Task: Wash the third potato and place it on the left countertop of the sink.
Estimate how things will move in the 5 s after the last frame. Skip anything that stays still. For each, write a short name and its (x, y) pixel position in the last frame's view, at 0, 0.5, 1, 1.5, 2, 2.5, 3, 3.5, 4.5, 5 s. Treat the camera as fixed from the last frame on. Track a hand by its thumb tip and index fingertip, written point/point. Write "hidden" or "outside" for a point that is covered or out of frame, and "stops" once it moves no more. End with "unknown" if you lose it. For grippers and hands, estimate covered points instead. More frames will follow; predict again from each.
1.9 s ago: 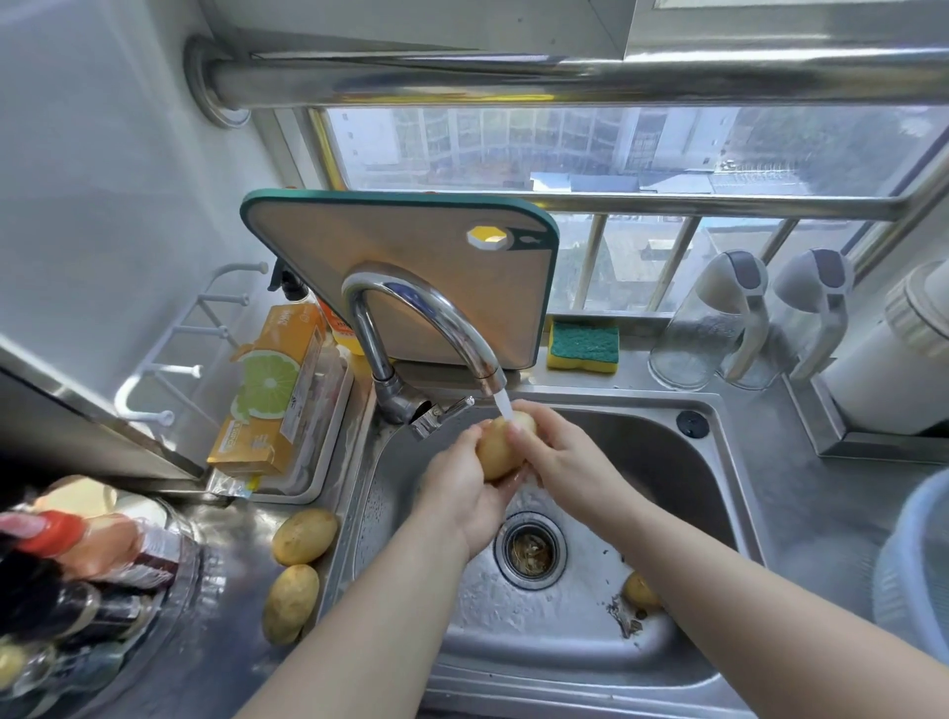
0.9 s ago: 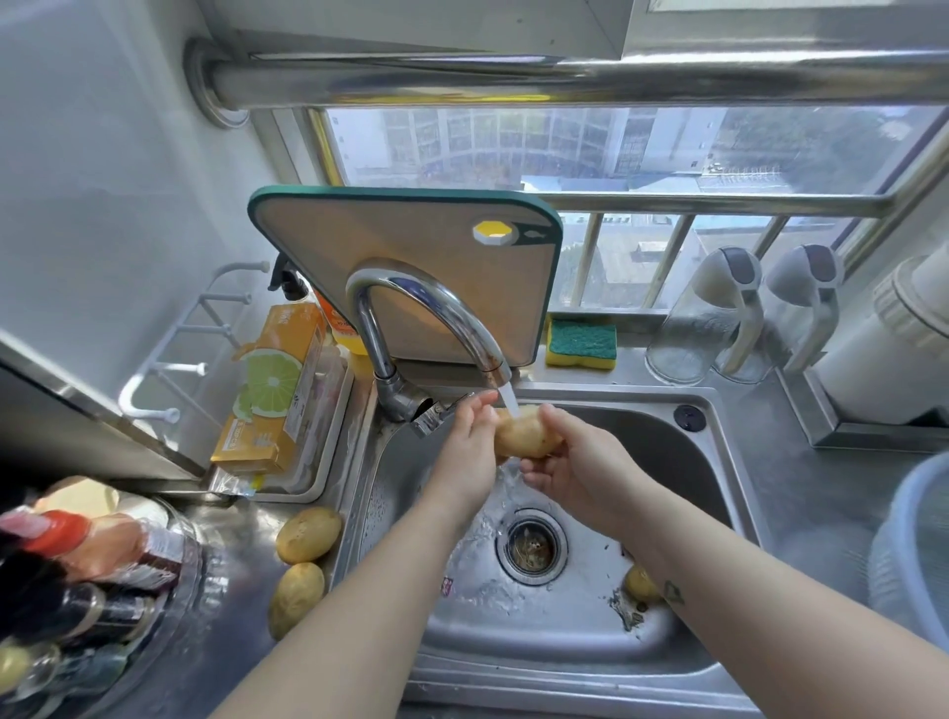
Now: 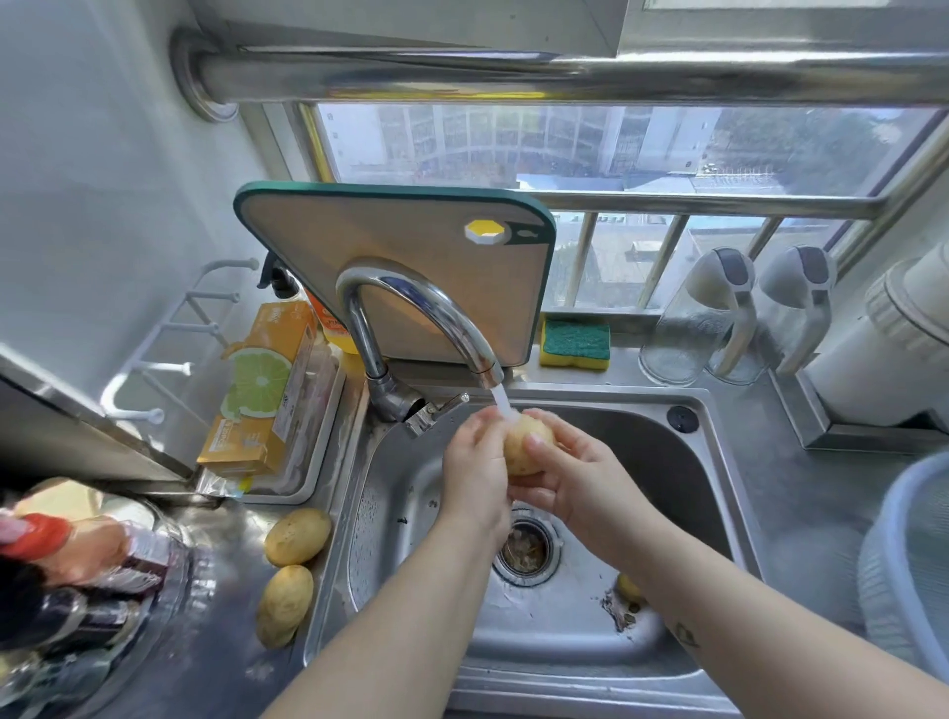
yellow potato: (525, 443) (511, 447) (510, 443) (513, 439) (552, 451) (509, 438) (508, 436) (499, 439) (513, 444) (519, 426)
left hand: (504, 410)/(509, 407) (499, 411)/(480, 395) (472, 406)/(499, 412) (485, 400)/(502, 385) (540, 396)/(570, 397) (483, 402)/(503, 405) (479, 399)/(493, 392) (479, 420)/(495, 397) (499, 410)/(521, 412) (507, 435)/(500, 409)
right hand: (523, 438)/(509, 416) (499, 468)/(504, 401) (501, 458)/(499, 406) (517, 403)/(494, 418) (545, 438)/(530, 426) (491, 450)/(488, 411) (496, 456)/(498, 424) (513, 412)/(501, 431) (526, 418)/(501, 444) (528, 406)/(517, 405)

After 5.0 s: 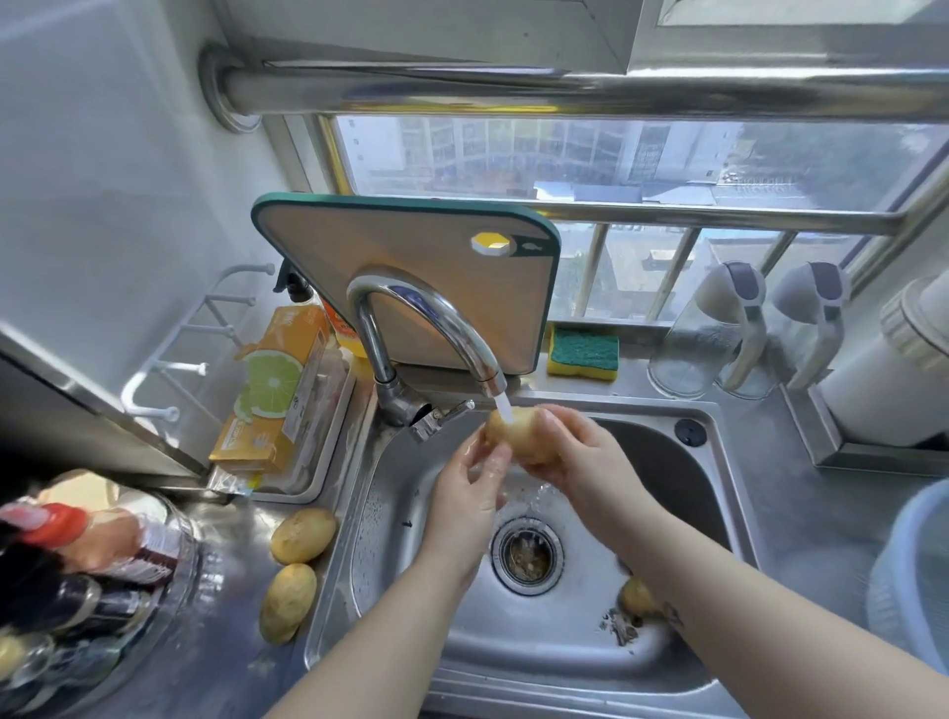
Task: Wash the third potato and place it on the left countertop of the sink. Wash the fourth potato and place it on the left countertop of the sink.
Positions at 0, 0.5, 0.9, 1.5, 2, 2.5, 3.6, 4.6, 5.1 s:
yellow potato: (522, 434) (490, 460) (466, 547) (257, 546) (246, 536) (220, 551) stops
yellow potato: (638, 597) (638, 597) (638, 597) hidden hidden (629, 587) (536, 479) (505, 463) (496, 461)
left hand: (510, 443)/(504, 417) (469, 452)/(481, 444) (489, 574)/(461, 515) (267, 560)/(216, 541) (309, 539)/(259, 503) (528, 572)/(531, 548) (542, 465)/(541, 461) (509, 428)/(532, 435) (519, 420)/(533, 432)
right hand: (532, 415)/(521, 413) (478, 484)/(489, 425) (474, 566)/(473, 514) (441, 538)/(435, 528) (473, 535)/(465, 530) (636, 585)/(624, 579) (557, 440)/(537, 474) (494, 478)/(516, 475) (491, 464)/(503, 475)

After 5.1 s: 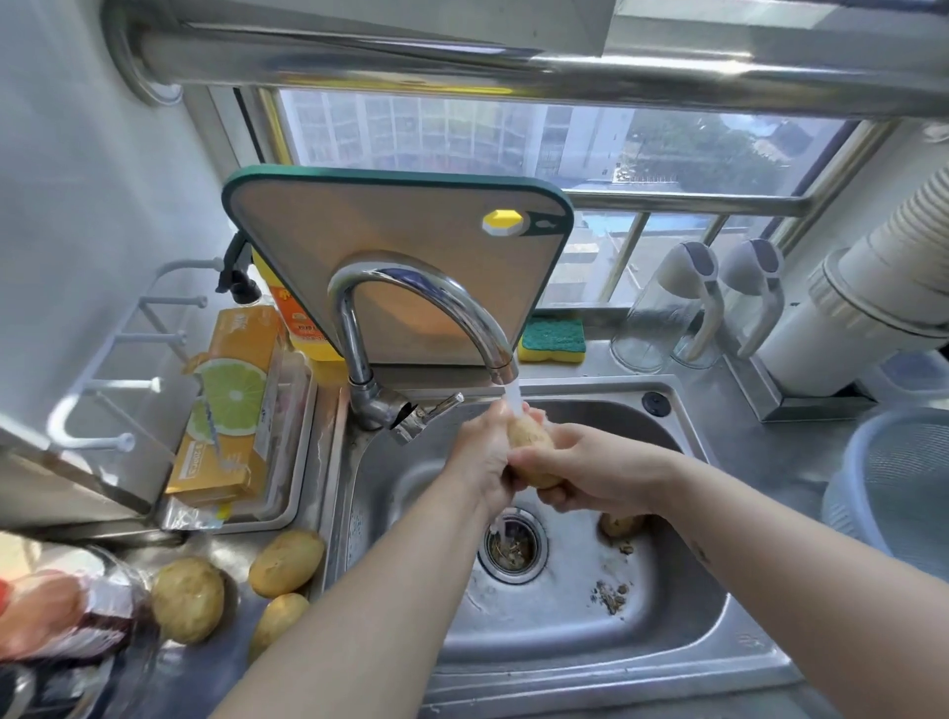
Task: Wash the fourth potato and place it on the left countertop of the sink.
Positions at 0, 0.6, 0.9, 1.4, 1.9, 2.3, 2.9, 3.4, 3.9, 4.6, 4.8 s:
yellow potato: (531, 448) (530, 457) (532, 461) (525, 456) (536, 457) (523, 453) (529, 451) (527, 458) (525, 448) (513, 463) (523, 456)
left hand: (517, 408)/(539, 417) (519, 422)/(538, 432) (520, 419)/(537, 420) (504, 421)/(521, 420) (513, 417)/(521, 406) (494, 404)/(522, 407) (503, 409)/(531, 407) (501, 406)/(528, 410) (556, 468)/(523, 396) (500, 427)/(515, 416) (496, 416)/(520, 410)
right hand: (502, 454)/(516, 464) (525, 417)/(519, 468) (518, 456)/(517, 456) (529, 424)/(515, 475) (530, 425)/(518, 470) (524, 415)/(507, 447) (544, 412)/(515, 454) (537, 420)/(524, 475) (538, 426)/(533, 470) (502, 489)/(500, 437) (502, 485)/(506, 426)

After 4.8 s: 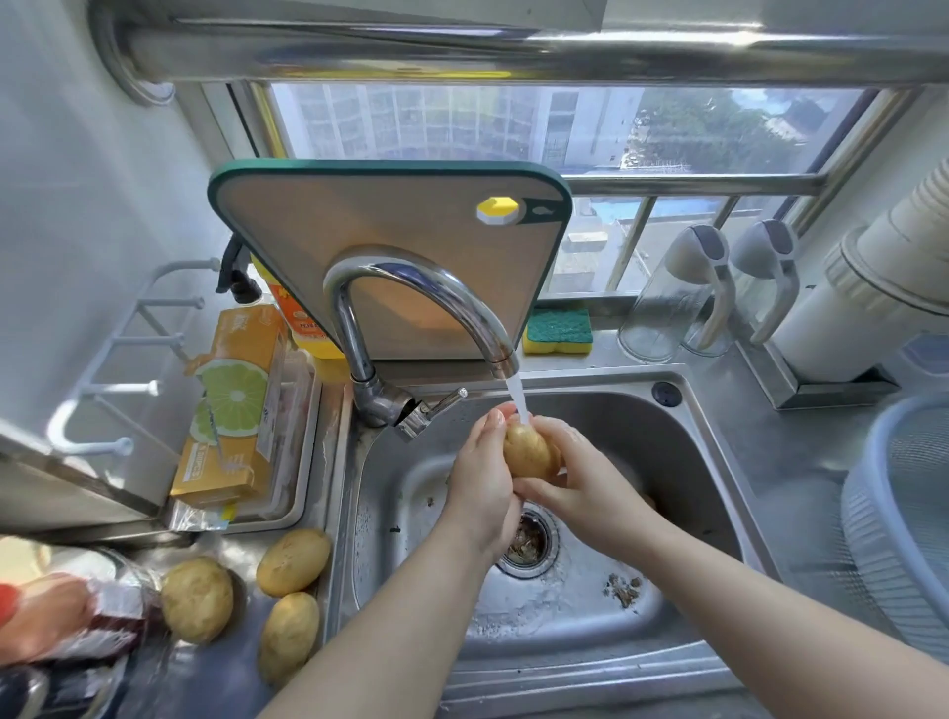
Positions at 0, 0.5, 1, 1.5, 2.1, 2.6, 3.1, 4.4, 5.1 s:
yellow potato: (528, 451) (539, 443) (544, 451) (535, 437) (524, 451) (519, 444) (542, 426) (511, 455) (517, 437)
left hand: (500, 410)/(524, 404) (519, 402)/(540, 395) (533, 413)/(554, 402) (528, 412)/(548, 400) (513, 417)/(523, 406) (530, 438)/(520, 402) (498, 417)/(512, 407) (497, 430)/(530, 454) (523, 456)/(496, 411)
right hand: (507, 481)/(510, 420) (519, 471)/(528, 409) (517, 459)/(523, 405) (510, 482)/(497, 425) (507, 480)/(496, 439) (509, 462)/(523, 437) (505, 422)/(521, 411) (501, 404)/(502, 430) (491, 430)/(494, 416)

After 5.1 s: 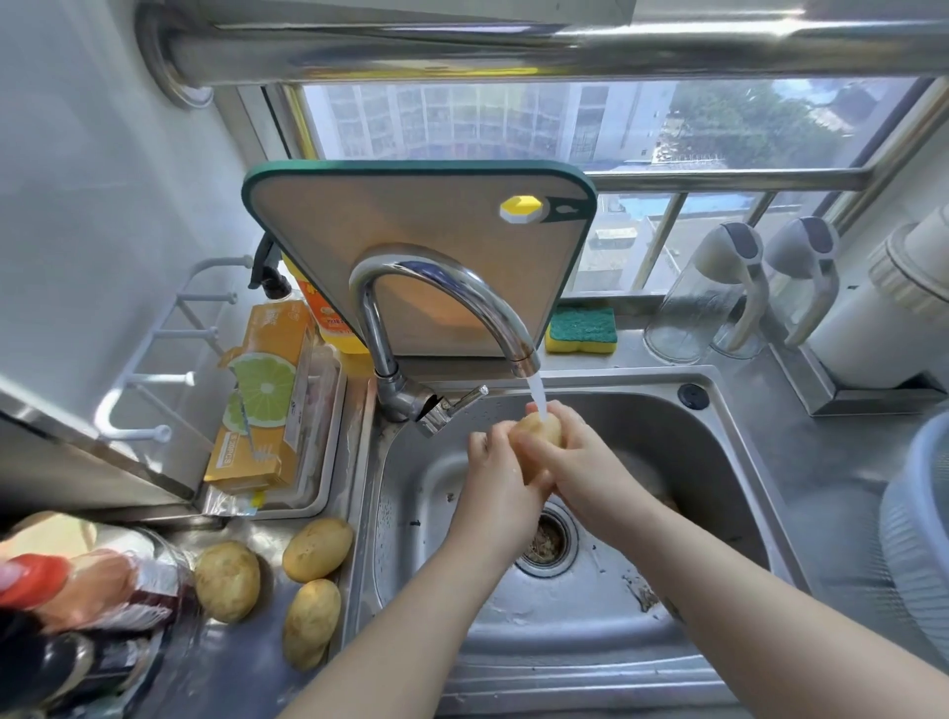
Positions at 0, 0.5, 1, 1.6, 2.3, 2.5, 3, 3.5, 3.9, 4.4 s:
left hand: (543, 455)/(516, 409) (553, 452)/(526, 410) (540, 446)/(525, 390) (553, 427)/(513, 402) (544, 432)/(525, 386) (563, 428)/(533, 382) (513, 394)/(523, 389) (554, 425)/(530, 383) (498, 401)/(518, 403) (483, 414)/(510, 401)
right hand: (510, 428)/(514, 414) (558, 404)/(527, 418) (511, 421)/(503, 425) (566, 392)/(542, 377) (574, 403)/(546, 417) (582, 410)/(540, 428) (535, 457)/(530, 421) (541, 458)/(542, 406) (521, 458)/(530, 401) (510, 414)/(525, 401)

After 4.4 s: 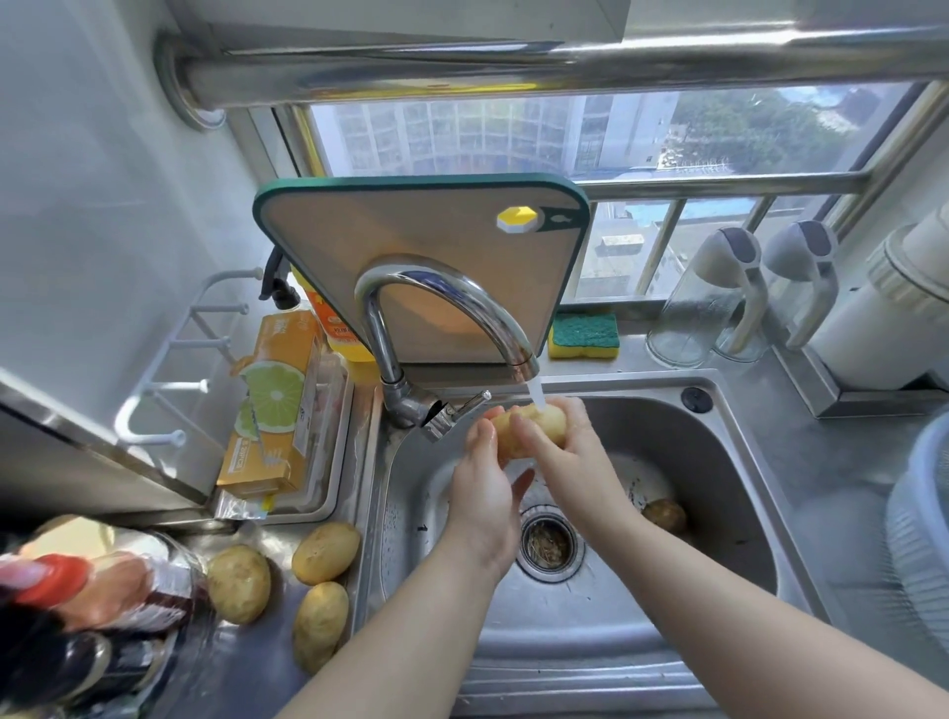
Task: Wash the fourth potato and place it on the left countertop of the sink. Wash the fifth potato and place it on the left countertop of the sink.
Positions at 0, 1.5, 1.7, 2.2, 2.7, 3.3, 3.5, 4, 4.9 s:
yellow potato: (531, 428) (550, 444) (553, 440) (546, 449) (537, 425) (527, 423) (550, 427) (506, 529) (272, 587)
left hand: (485, 418)/(512, 405) (530, 415)/(538, 388) (537, 423)/(541, 397) (515, 437)/(520, 412) (524, 401)/(528, 371) (529, 431)/(524, 381) (552, 416)/(535, 375) (524, 541)/(510, 478) (302, 569)/(259, 525)
right hand: (512, 417)/(526, 405) (536, 474)/(537, 415) (540, 462)/(539, 407) (536, 482)/(539, 427) (544, 394)/(505, 425) (530, 385)/(495, 408) (549, 380)/(506, 412) (513, 486)/(500, 526) (426, 545)/(426, 554)

